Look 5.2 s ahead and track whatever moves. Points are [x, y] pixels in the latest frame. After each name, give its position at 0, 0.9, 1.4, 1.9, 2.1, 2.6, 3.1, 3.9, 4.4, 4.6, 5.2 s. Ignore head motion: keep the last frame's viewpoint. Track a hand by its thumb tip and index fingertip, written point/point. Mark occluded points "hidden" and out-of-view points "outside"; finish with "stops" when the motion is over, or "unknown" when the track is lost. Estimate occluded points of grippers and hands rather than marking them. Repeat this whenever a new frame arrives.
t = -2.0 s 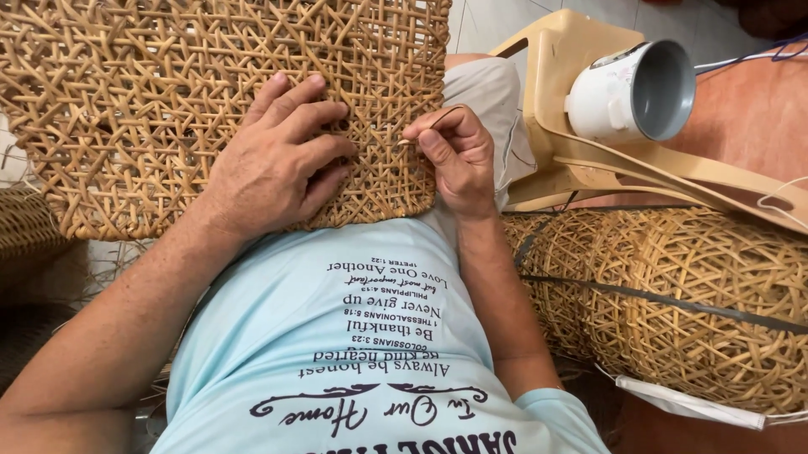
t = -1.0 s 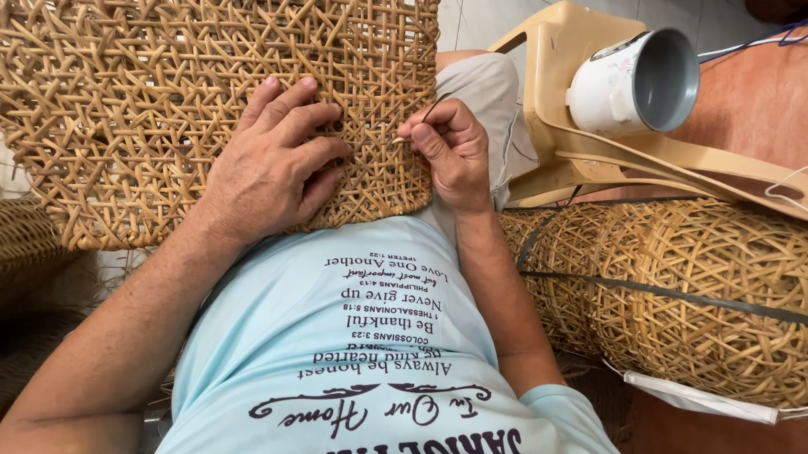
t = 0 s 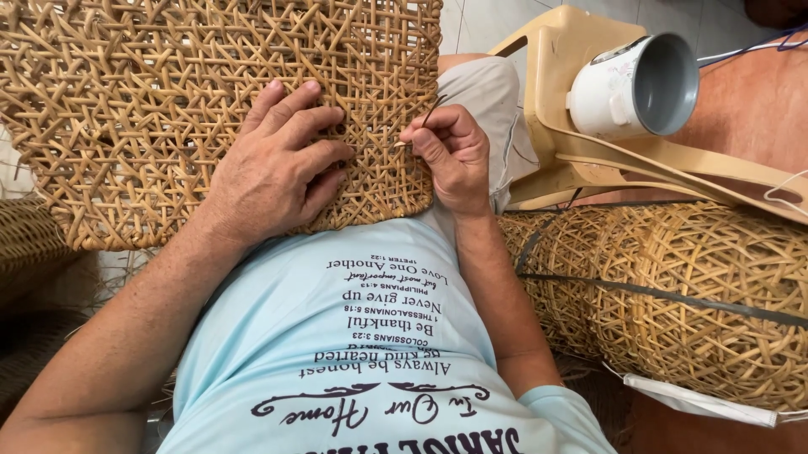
rectangular woven rattan basket: [223, 119] [223, 118] [226, 117] [225, 117] [227, 117] [232, 117] [241, 115] [238, 118] [235, 119] stops
thin rattan strand: [422, 125] [421, 125] [386, 131] [373, 125] [376, 126] [377, 124] [379, 128] [415, 119] [412, 114] [414, 148] [410, 152]
left hand: [348, 171]/[349, 152] [348, 169]/[349, 152] [346, 168]/[351, 148] [346, 166]/[352, 144] [348, 167]/[361, 118] [378, 113]/[353, 82] [393, 133]/[362, 106] [426, 133]/[403, 104] [401, 120]/[409, 77] [363, 151]/[372, 98] [359, 158]/[365, 115]
right hand: [418, 133]/[423, 127] [418, 133]/[422, 126] [406, 133]/[405, 121] [384, 133]/[389, 115] [387, 139]/[394, 121] [429, 153]/[435, 125] [428, 164]/[437, 126] [415, 138]/[404, 134] [421, 136]/[418, 119] [420, 137]/[421, 129] [421, 147]/[411, 142]

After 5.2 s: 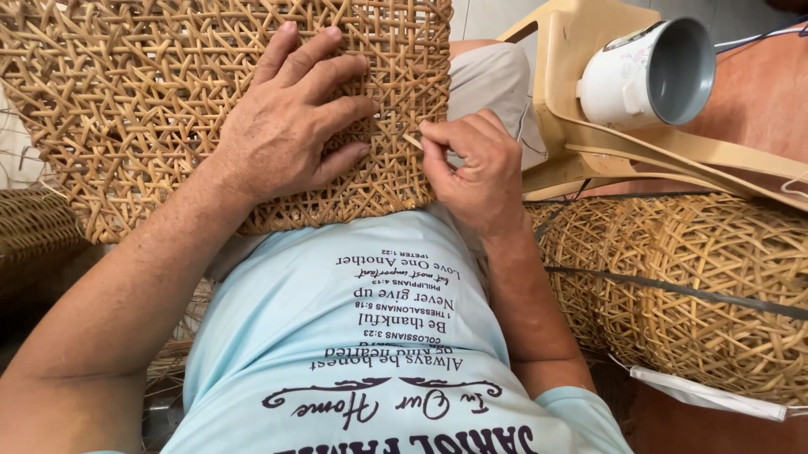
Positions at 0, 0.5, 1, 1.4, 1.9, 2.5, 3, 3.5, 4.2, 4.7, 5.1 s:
thin rattan strand: [418, 144] [418, 145] [415, 141] [416, 138] [414, 137] [438, 123] [422, 123] [413, 139] [408, 132] [403, 127] [411, 138]
left hand: [366, 149]/[372, 104] [373, 144]/[383, 125] stops
right hand: [430, 138]/[419, 133] [436, 147]/[419, 135] [430, 137]/[420, 131] [433, 134]/[423, 130] [427, 128]/[416, 122] [417, 124]/[420, 128] [419, 142]/[405, 138] [422, 134]/[436, 158] [411, 121]/[435, 151] [403, 116]/[423, 136] [421, 122]/[426, 132]

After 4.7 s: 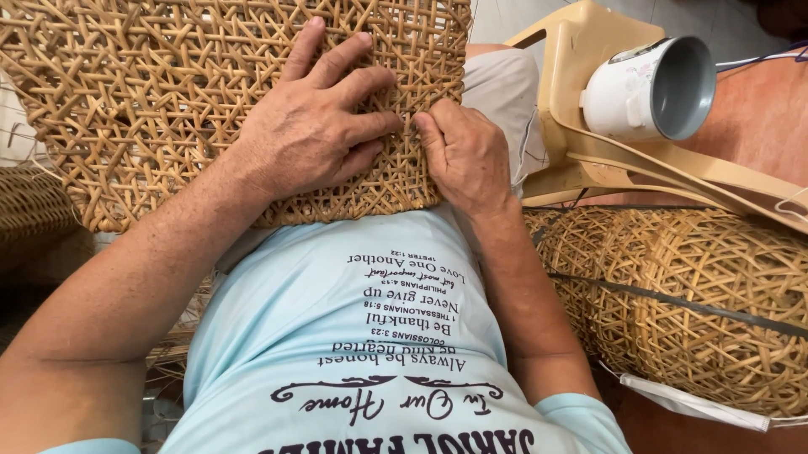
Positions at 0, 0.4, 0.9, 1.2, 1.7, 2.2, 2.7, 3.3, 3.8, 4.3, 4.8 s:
thin rattan strand: [418, 129] [425, 140] [423, 139] [422, 138] [431, 137] [429, 132] [431, 117] [435, 134] [430, 135] [424, 120] [437, 133]
left hand: [384, 143]/[395, 124] [386, 143]/[397, 125] [383, 142]/[396, 126] [384, 144]/[396, 127] [385, 142]/[399, 127] [384, 140]/[396, 125] [380, 146]/[396, 115] [333, 159]/[346, 118] [343, 162]/[353, 126] stops
right hand: [419, 117]/[437, 139] [437, 124]/[441, 134] [430, 125]/[432, 139] [427, 125]/[431, 136] [440, 121]/[440, 126] [435, 113]/[436, 119] [424, 122]/[427, 115] [444, 147]/[451, 123] [447, 165]/[465, 127] [427, 138]/[433, 122] [440, 146]/[439, 132]

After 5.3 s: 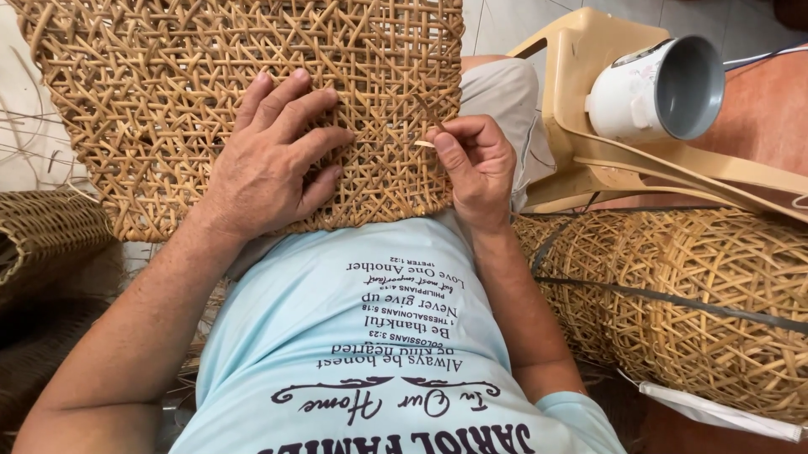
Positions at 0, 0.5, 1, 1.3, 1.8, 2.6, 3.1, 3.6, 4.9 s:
rectangular woven rattan basket: [252, 113] [258, 113] [263, 107] [261, 107] [259, 108] [266, 104] [264, 102] [272, 92] [250, 108]
thin rattan strand: [433, 136] [414, 115] [396, 109] [396, 115] [391, 118] [386, 111] [388, 114] [392, 116] [397, 185]
left hand: [338, 167]/[347, 136] [431, 166]/[408, 112] [403, 124]/[392, 114] [394, 107]/[384, 99] [389, 102]/[382, 97] [383, 98]/[372, 92] [379, 99]/[370, 97] [379, 103]/[379, 97] [402, 232]/[405, 186]
right hand: [438, 138]/[441, 130] [441, 169]/[460, 130] [438, 174]/[462, 136] [433, 174]/[457, 139] [431, 178]/[453, 154] [467, 182]/[460, 164] [460, 180]/[453, 163] [469, 183]/[455, 172] [399, 183]/[388, 161]

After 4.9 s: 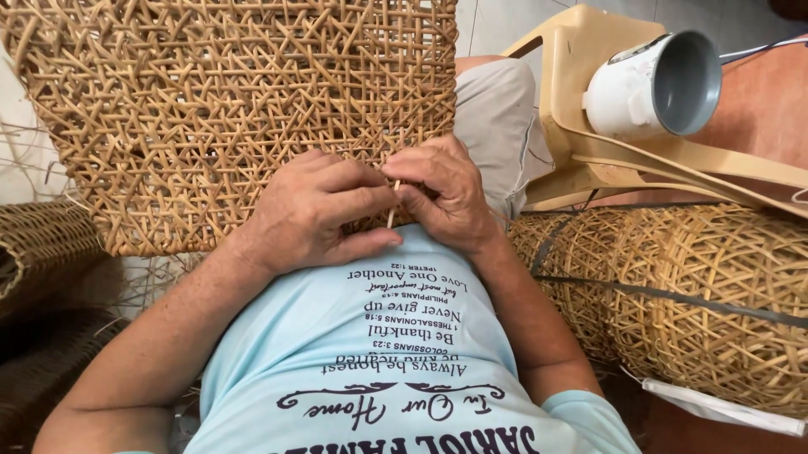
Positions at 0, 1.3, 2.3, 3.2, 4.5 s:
thin rattan strand: [395, 195] [450, 141] [361, 101] [411, 116] [417, 151]
left hand: [401, 244]/[403, 197] [375, 176]/[362, 159] stops
right hand: [397, 194]/[386, 171] [433, 146]/[425, 136] [370, 108]/[376, 111] [407, 123]/[409, 129] [432, 143]/[419, 123]

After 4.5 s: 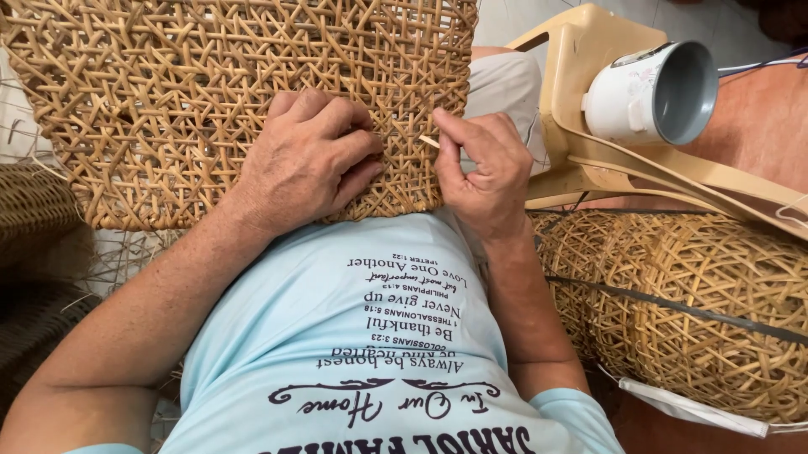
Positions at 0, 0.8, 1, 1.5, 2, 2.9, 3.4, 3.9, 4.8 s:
thin rattan strand: [432, 141] [421, 148] [419, 170] [423, 160] [424, 160] [419, 158] [416, 151] [429, 132] [427, 127]
left hand: [384, 163]/[374, 147] [399, 165]/[406, 159] [412, 195]/[415, 183] [419, 198]/[417, 189] [415, 195]/[413, 190] [406, 176]/[405, 175] [397, 164]/[396, 149] [387, 184]/[385, 164] [391, 179]/[388, 164]
right hand: [447, 134]/[437, 111] [425, 166]/[422, 160] [414, 181]/[418, 172] [404, 190]/[416, 185] [402, 187]/[416, 186] [410, 179]/[414, 173] [422, 162]/[425, 152] [437, 106]/[433, 100] [433, 87]/[444, 105]

